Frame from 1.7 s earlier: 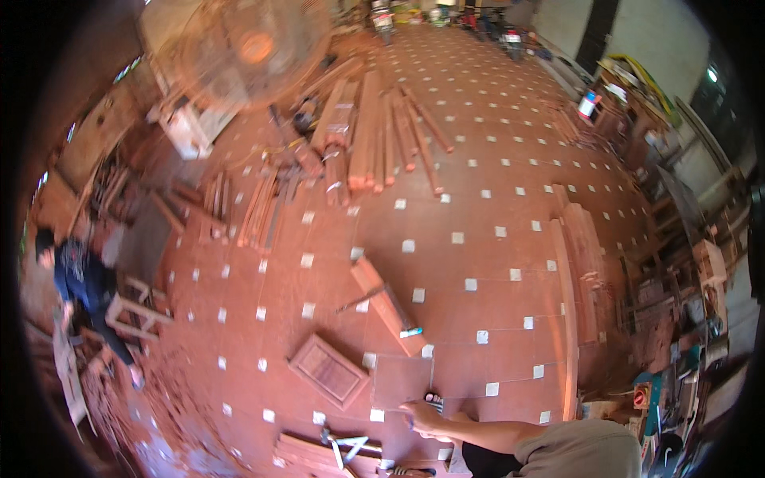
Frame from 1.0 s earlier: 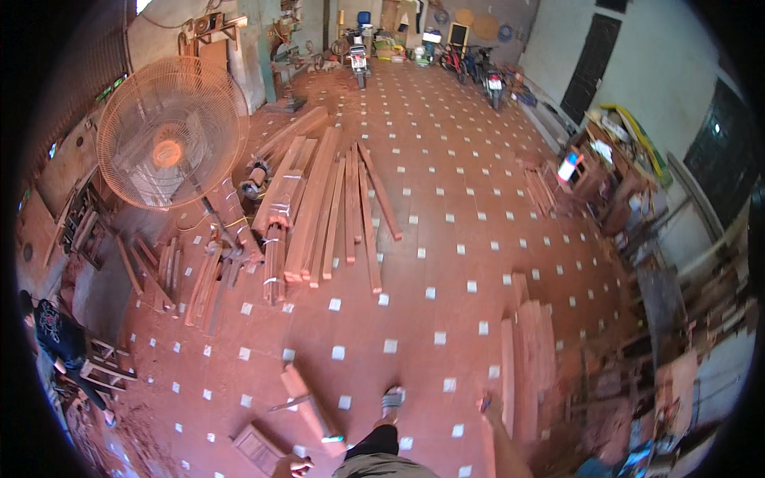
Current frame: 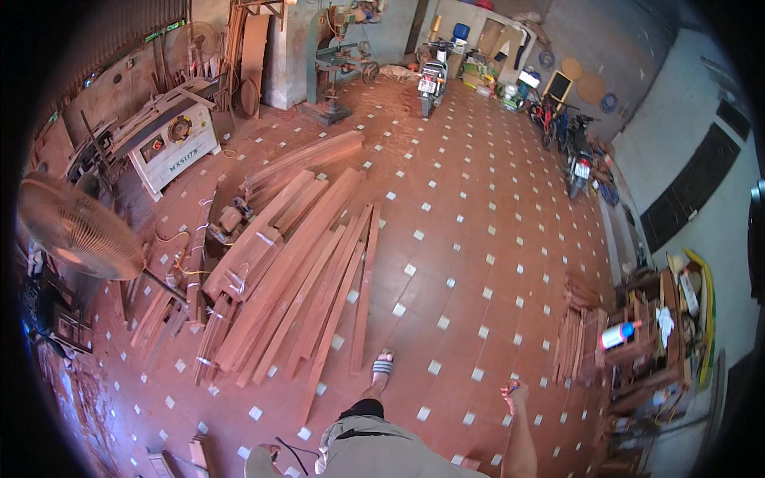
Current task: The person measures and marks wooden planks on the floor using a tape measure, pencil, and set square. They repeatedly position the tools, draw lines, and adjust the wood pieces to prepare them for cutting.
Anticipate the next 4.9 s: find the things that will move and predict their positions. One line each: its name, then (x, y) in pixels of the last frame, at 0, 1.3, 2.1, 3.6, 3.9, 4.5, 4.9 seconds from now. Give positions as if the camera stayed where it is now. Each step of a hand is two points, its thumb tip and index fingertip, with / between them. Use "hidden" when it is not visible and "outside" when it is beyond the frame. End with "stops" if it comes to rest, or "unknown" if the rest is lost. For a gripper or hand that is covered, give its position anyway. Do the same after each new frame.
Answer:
black and red tape measure: (274, 453) (394, 190) (359, 153) (365, 170) (367, 175) (370, 186) (360, 187)
blue pen: (510, 387) (470, 132) (371, 136) (380, 139) (377, 149) (382, 156) (368, 144)
curved wooden plank with mortises: (308, 166) (308, 166) (308, 166) (353, 170) (353, 176) (365, 174) (354, 185)
left hand: (279, 438)/(280, 448) (391, 183)/(393, 191) (359, 150)/(359, 154) (355, 160)/(360, 173) (352, 171)/(358, 180) (357, 180)/(364, 190) (349, 180)/(354, 193)
right hand: (517, 381)/(513, 386) (464, 135)/(462, 134) (372, 140)/(363, 135) (386, 142)/(381, 145) (383, 151)/(376, 153) (387, 156)/(380, 160) (367, 147)/(364, 147)

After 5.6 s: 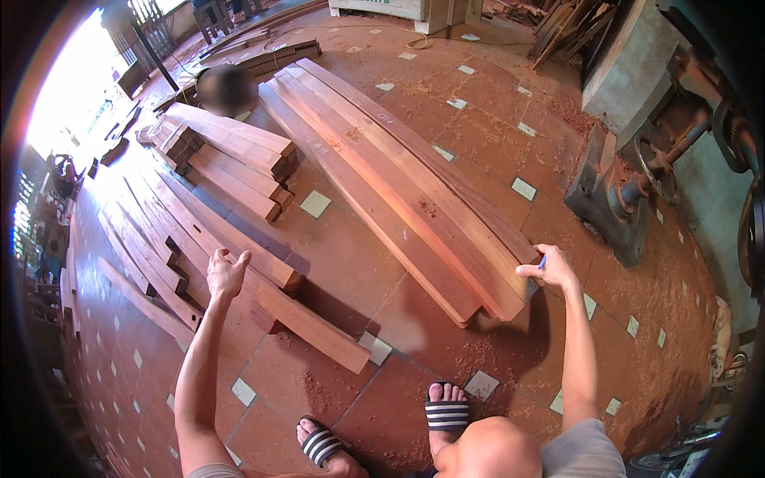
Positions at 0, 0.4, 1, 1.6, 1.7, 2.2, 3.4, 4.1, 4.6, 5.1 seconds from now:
black and red tape measure: (255, 266) (268, 249) (267, 295) (269, 345) (256, 357) (222, 310) (217, 276) (204, 293) (261, 374) (311, 331)
blue pen: (541, 262) (582, 245) (443, 351) (493, 233) (507, 231) (514, 351) (263, 301) (337, 338) stops
curved wooden plank with mortises: (245, 275) (245, 275) (245, 275) (245, 275) (245, 275) (245, 275) (245, 275) (231, 259) (227, 262) (216, 260)
curved wooden plank with mortises: (424, 146) (453, 161) (394, 209) (331, 305) (324, 326) (270, 323) (224, 265) (209, 274) (208, 278) (200, 266)
left hand: (248, 253)/(225, 251) (285, 241)/(269, 238) (422, 198)/(371, 194) (277, 365)/(267, 337) (261, 377)/(253, 349) (219, 319)/(225, 300) (209, 257)/(215, 257) (195, 273)/(201, 278) (258, 352)/(258, 362) (296, 325)/(295, 323)
right hand: (518, 274)/(533, 255) (542, 260)/(559, 270) (384, 357)/(369, 360) (486, 261)/(477, 207) (503, 257)/(491, 206) (496, 367)/(503, 348) (254, 312)/(257, 289) (319, 367)/(330, 303) (312, 369)/(326, 308) (301, 345)/(303, 313)

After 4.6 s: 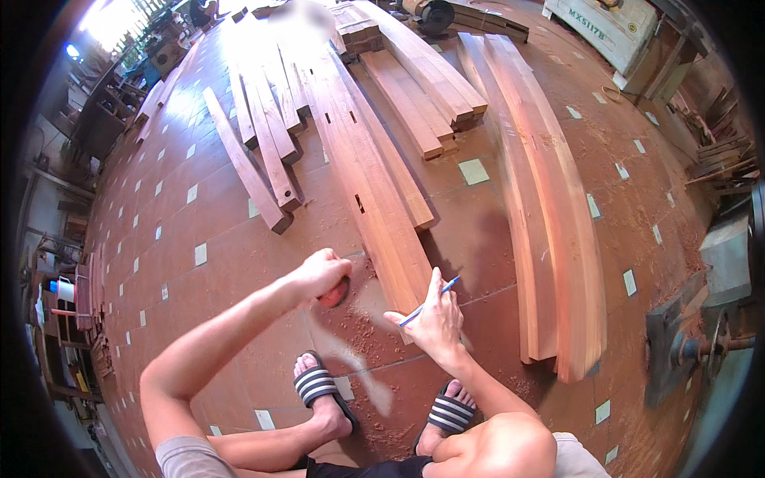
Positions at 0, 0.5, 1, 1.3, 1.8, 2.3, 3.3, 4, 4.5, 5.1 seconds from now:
black and red tape measure: (335, 290) (435, 289) (503, 303) (513, 246) (404, 140) (398, 143) (384, 144) (390, 157) (423, 252) (464, 217)
blue pen: (429, 301) (453, 303) (515, 304) (523, 248) (406, 135) (398, 138) (387, 140) (394, 153) (428, 246) (470, 211)
curved wooden plank with mortises: (373, 167) (385, 161) (385, 161) (376, 163) (370, 164) (372, 173) (377, 177) (377, 178) (382, 193) (382, 193)
curved wooden plank with mortises: (347, 170) (365, 155) (350, 175) (348, 172) (351, 180) (351, 185) (354, 186) (351, 184) (355, 197) (355, 197)
left hand: (347, 269)/(340, 278) (427, 275)/(426, 272) (404, 274)/(383, 270) (417, 284)/(399, 275) (435, 349)/(411, 339) (438, 356)/(411, 339) (439, 358)/(410, 340) (424, 340)/(400, 326) (325, 254)/(335, 251) (248, 269)/(255, 265)
right hand: (388, 316)/(439, 270) (420, 296)/(435, 266) (499, 294)/(499, 297) (506, 234)/(505, 242) (400, 140)/(392, 139) (391, 141)/(382, 140) (379, 144)/(379, 142) (390, 157)/(387, 157) (419, 248)/(420, 246) (458, 217)/(459, 215)

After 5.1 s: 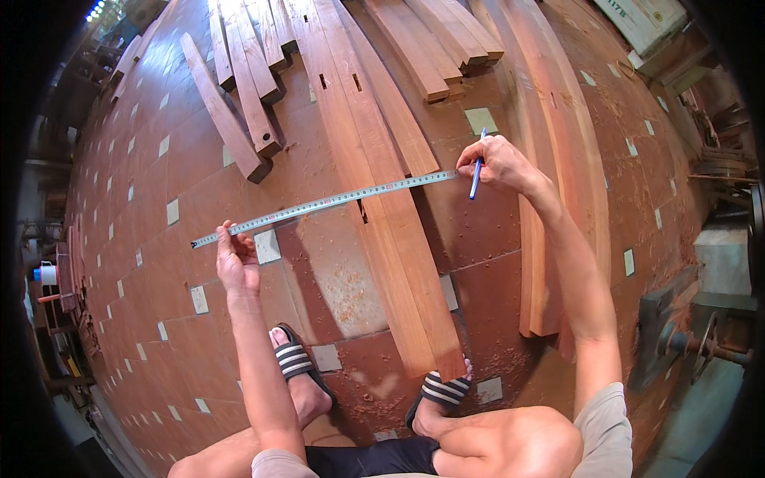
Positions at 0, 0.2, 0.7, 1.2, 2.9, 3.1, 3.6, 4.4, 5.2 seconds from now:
black and red tape measure: (471, 171) (467, 168) (452, 163) (432, 164) (456, 218) (448, 212) (435, 184) stops
blue pen: (478, 164) (475, 161) (458, 155) (435, 156) (461, 216) (450, 210) (437, 181) stops
curved wooden plank with mortises: (374, 137) (374, 137) (374, 137) (374, 137) (398, 198) (392, 191) (381, 152) stops
curved wooden plank with mortises: (339, 141) (339, 141) (339, 141) (339, 141) (368, 205) (362, 198) (351, 158) stops
left hand: (218, 229)/(225, 223) (207, 229)/(214, 224) (217, 237)/(231, 233) (317, 187)/(326, 184) (442, 292)/(363, 277) (435, 288)/(361, 272) (419, 239)/(344, 227) stops
right hand: (464, 170)/(464, 167) (462, 167)/(461, 162) (447, 165)/(442, 160) (427, 167)/(418, 163) (459, 219)/(432, 210) (449, 214)/(425, 209) (437, 184)/(418, 183) stops

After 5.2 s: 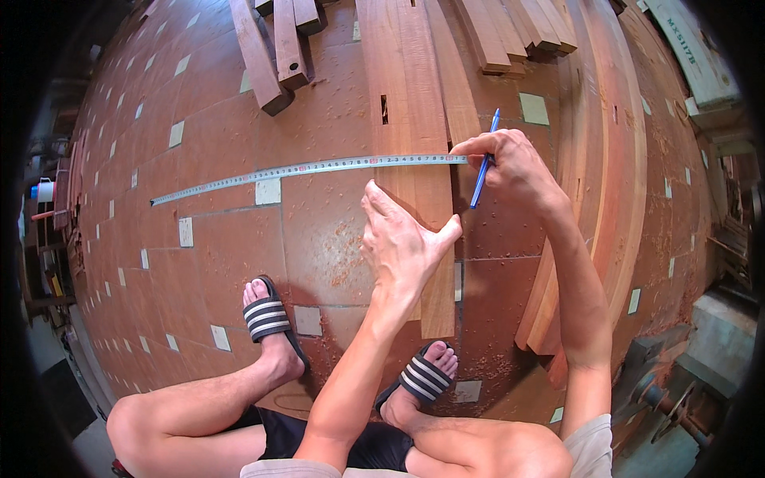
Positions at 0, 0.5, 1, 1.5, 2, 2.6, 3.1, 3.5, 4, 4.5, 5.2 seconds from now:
curved wooden plank with mortises: (426, 108) (427, 107) (427, 106) (427, 106) (427, 106) (427, 105) (425, 105) (426, 106) (426, 104) (426, 88) (421, 65)
curved wooden plank with mortises: (388, 110) (390, 111) (390, 110) (390, 110) (390, 110) (391, 108) (388, 107) (390, 109) (390, 107) (389, 90) (383, 66)

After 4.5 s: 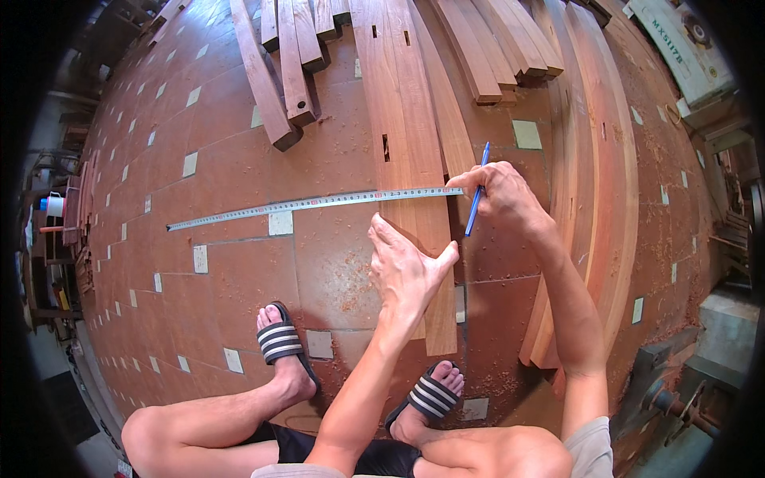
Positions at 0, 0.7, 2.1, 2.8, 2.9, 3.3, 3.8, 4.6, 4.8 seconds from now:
black and red tape measure: (472, 191) (475, 201) (480, 292) stops
blue pen: (477, 189) (479, 195) (440, 313) (445, 324) (451, 324) (499, 404) outside outside outside
curved wooden plank with mortises: (422, 125) (417, 104) (412, 108) (414, 93) (429, 92) (466, 168) (492, 253) (601, 290) (614, 265)
curved wooden plank with mortises: (388, 129) (382, 106) (375, 102) (382, 92) (396, 89) (438, 170) (460, 258) (577, 285) (591, 260)
left hand: (447, 245)/(372, 215) (447, 244)/(370, 216) (388, 226)/(397, 217) (413, 228)/(385, 223) (419, 227)/(396, 224) (416, 186)/(432, 213) (467, 270)/(482, 269) (573, 318)/(562, 328) (594, 292)/(575, 294)
right hand: (476, 195)/(451, 184) (479, 206)/(455, 191) (412, 309)/(433, 292) (393, 337)/(470, 292) (404, 331)/(474, 292) (462, 407)/(516, 379) (431, 471)/(477, 441) (440, 475)/(489, 446) outside/(521, 473)

